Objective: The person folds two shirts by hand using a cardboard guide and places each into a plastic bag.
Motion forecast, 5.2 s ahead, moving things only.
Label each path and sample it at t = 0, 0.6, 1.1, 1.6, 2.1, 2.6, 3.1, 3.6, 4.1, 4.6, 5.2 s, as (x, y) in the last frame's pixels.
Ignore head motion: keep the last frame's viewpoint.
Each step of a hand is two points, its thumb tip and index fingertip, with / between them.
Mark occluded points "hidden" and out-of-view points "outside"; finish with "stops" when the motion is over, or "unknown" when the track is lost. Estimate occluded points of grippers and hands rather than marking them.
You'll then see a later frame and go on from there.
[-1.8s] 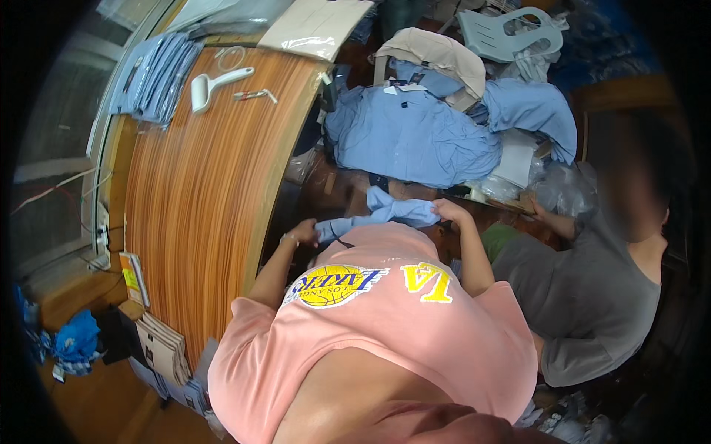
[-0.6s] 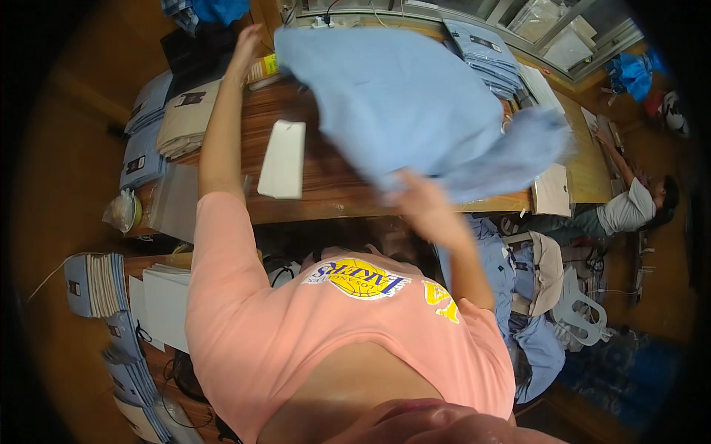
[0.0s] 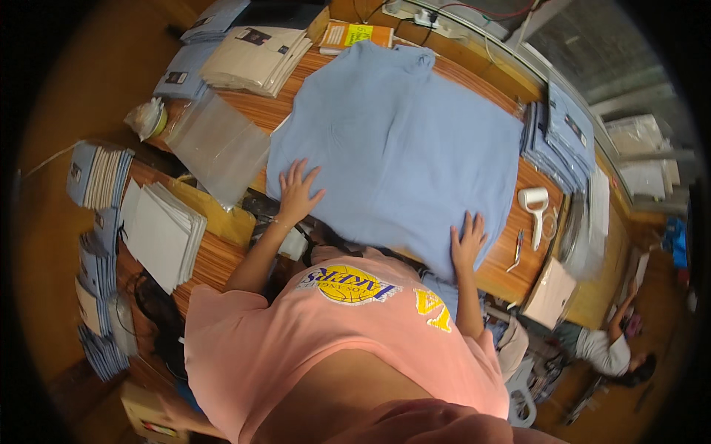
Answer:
light blue long-sleeved shirt: (400, 155) (399, 170) (402, 160) (398, 166) (404, 163) (394, 153) (394, 153) (404, 156) (400, 159) stops
beige cardboard sheet: hidden hidden hidden hidden hidden (159, 238) (294, 191) (380, 177) (383, 179) (365, 139) (347, 125)
left hand: (320, 186)/(316, 164) (321, 76)/(314, 75) (313, 114)/(314, 107) (337, 82)/(338, 68) (313, 157)/(309, 138) (176, 208)/(153, 218) (254, 200)/(261, 199) (305, 102)/(300, 103) (300, 110)/(297, 107) (293, 129)/(290, 113) (303, 139)/(295, 127)
right hand: (457, 225)/(471, 210) (485, 148)/(494, 138) (485, 160)/(494, 149) (486, 154)/(497, 144) (479, 257)/(495, 253) (507, 211)/(522, 207) (328, 161)/(328, 131) (421, 179)/(424, 176) (426, 193)/(429, 187) (411, 152)/(415, 143) (388, 137)/(392, 130)

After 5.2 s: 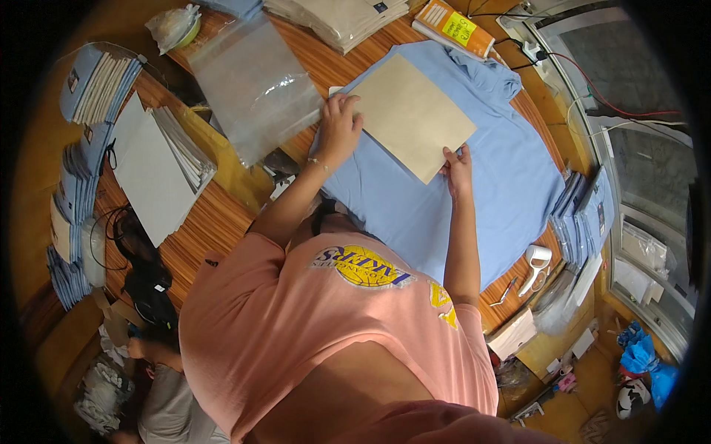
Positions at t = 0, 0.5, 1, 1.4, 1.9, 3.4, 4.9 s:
light blue long-sleeved shirt: (444, 178) (446, 176) (446, 179) (446, 179) (446, 179) (428, 172) (434, 170)
small metal thread snips: (507, 291) (507, 291) (507, 291) (507, 291) (507, 291) (500, 222) (332, 93)
left hand: (361, 115)/(358, 98) (352, 103)/(348, 97) (375, 152)/(383, 127) (374, 152)/(380, 128) (374, 152)/(378, 128) (328, 94)/(327, 93) (332, 91)/(331, 90)
right hand: (446, 148)/(451, 141) (443, 149)/(450, 142) (442, 149)/(460, 139) (439, 151)/(451, 134) (438, 152)/(451, 136) (490, 219)/(499, 217) (336, 102)/(349, 91)

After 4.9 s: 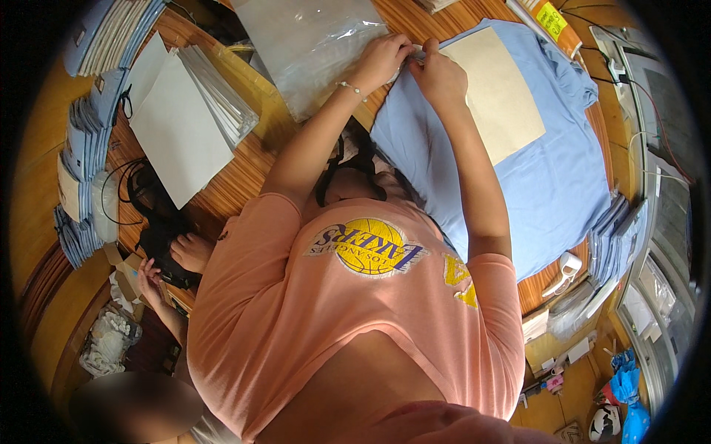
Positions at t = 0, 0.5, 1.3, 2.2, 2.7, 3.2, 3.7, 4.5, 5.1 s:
light blue long-sleeved shirt: (505, 161) (506, 161) (514, 167) (514, 167) (514, 167) (514, 167) (488, 162) (533, 184) (526, 165)
beige cardboard sheet: (491, 98) (491, 98) (491, 98) (483, 97) (483, 98) (487, 98) (449, 95) stops
small metal thread snips: (416, 52) (415, 52) (539, 275) (542, 283) stops
left hand: (410, 48)/(407, 46) (410, 46)/(406, 46) (457, 104)/(468, 80) (453, 113)/(463, 85) (452, 110)/(461, 83) (454, 102)/(456, 80) (375, 170)/(378, 176) (492, 99)/(495, 87) (518, 133)/(522, 126)
right hand: (414, 62)/(431, 54) (412, 63)/(427, 52) (542, 268)/(549, 274) (467, 76)/(477, 56) unknown

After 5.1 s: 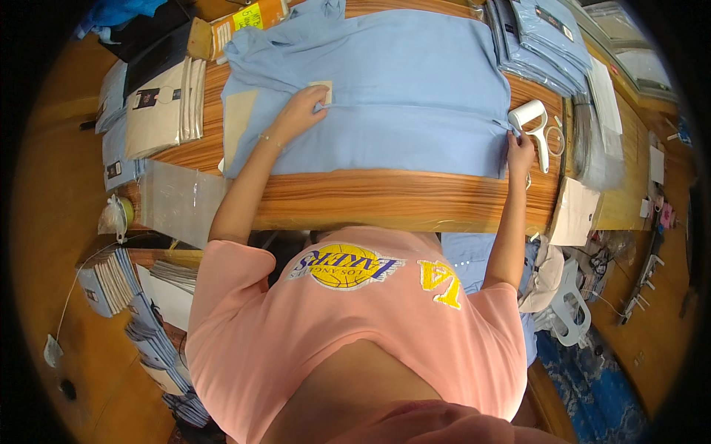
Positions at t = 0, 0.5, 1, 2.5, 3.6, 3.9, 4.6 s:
light blue long-sleeved shirt: (383, 105) (381, 108) (362, 141) (341, 151) (376, 131) (365, 156) (382, 165)
left hand: (325, 110)/(320, 103) (322, 115)/(330, 99) (299, 139)/(298, 125) (276, 175)/(289, 174) (276, 55)/(258, 53) (248, 141)/(241, 133) (327, 211)/(330, 204)
right hand: (510, 131)/(514, 130) (471, 145)/(484, 128) (476, 168)/(484, 154) (426, 154)/(421, 141) (493, 68)/(489, 61) (527, 158)/(530, 148) (506, 207)/(503, 198)

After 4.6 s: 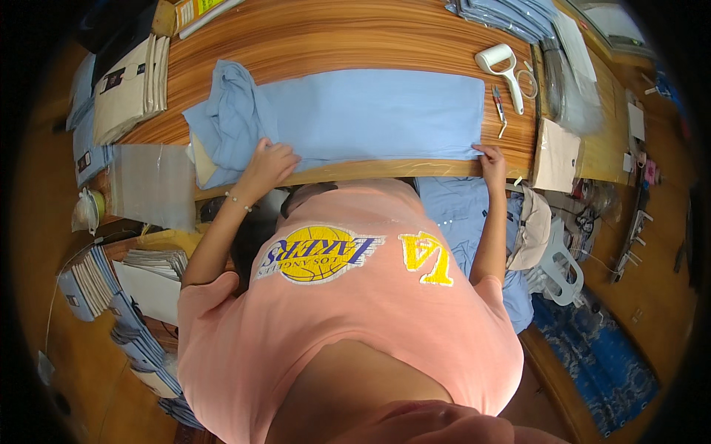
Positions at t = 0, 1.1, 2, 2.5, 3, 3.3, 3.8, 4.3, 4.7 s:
light blue long-sleeved shirt: (350, 117) (329, 120) (271, 140) (297, 130) (320, 123) (326, 120) (339, 117) (346, 124) (325, 121)
left hand: (294, 165)/(297, 158) (322, 139)/(328, 117) (255, 119)/(261, 120) (247, 140)/(250, 135) (212, 113)/(209, 108) (213, 112)/(204, 103) (389, 116)/(389, 91) (393, 116)/(383, 91) (376, 105)/(366, 99)
right hand: (484, 153)/(480, 144) (422, 116)/(424, 92) (242, 263)/(232, 239) (370, 105)/(373, 100) (409, 83)/(410, 82) (409, 80)/(414, 77) (464, 113)/(478, 109) (444, 117)/(440, 99) (422, 111)/(420, 105)

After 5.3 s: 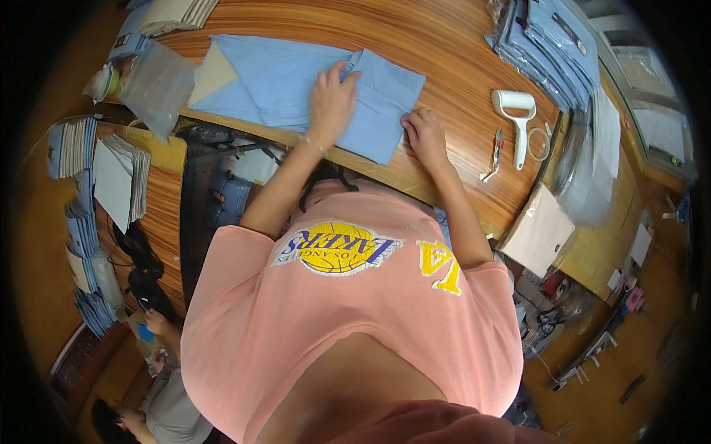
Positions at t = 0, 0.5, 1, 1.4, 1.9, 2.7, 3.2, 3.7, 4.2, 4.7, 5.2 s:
light blue long-sleeved shirt: (311, 91) (293, 89) (313, 88) (312, 71) (314, 70) (305, 71) (305, 70) (301, 69) (297, 68) (301, 64) (305, 58)
beige cardboard sheet: (211, 74) (211, 74) (211, 74) (248, 47) (247, 47) hidden hidden hidden hidden hidden hidden
left hand: (363, 99)/(365, 77) (385, 146)/(372, 111) (268, 68)/(284, 70) (254, 77)/(251, 65) (250, 70)/(250, 59) (238, 70)/(240, 70) (250, 69)/(247, 78) (263, 89)/(260, 97) (263, 88)/(265, 97) (289, 111)/(284, 112) (297, 104)/(290, 103)
right hand: (408, 124)/(409, 121) (406, 91)/(378, 85) (347, 40)/(331, 43) (325, 24)/(331, 28) (315, 12)/(314, 13) (303, 15)/(302, 17) (304, 16)/(301, 13) (338, 25)/(342, 23) (370, 65)/(369, 62) (377, 66)/(377, 61) (375, 59)/(375, 53)

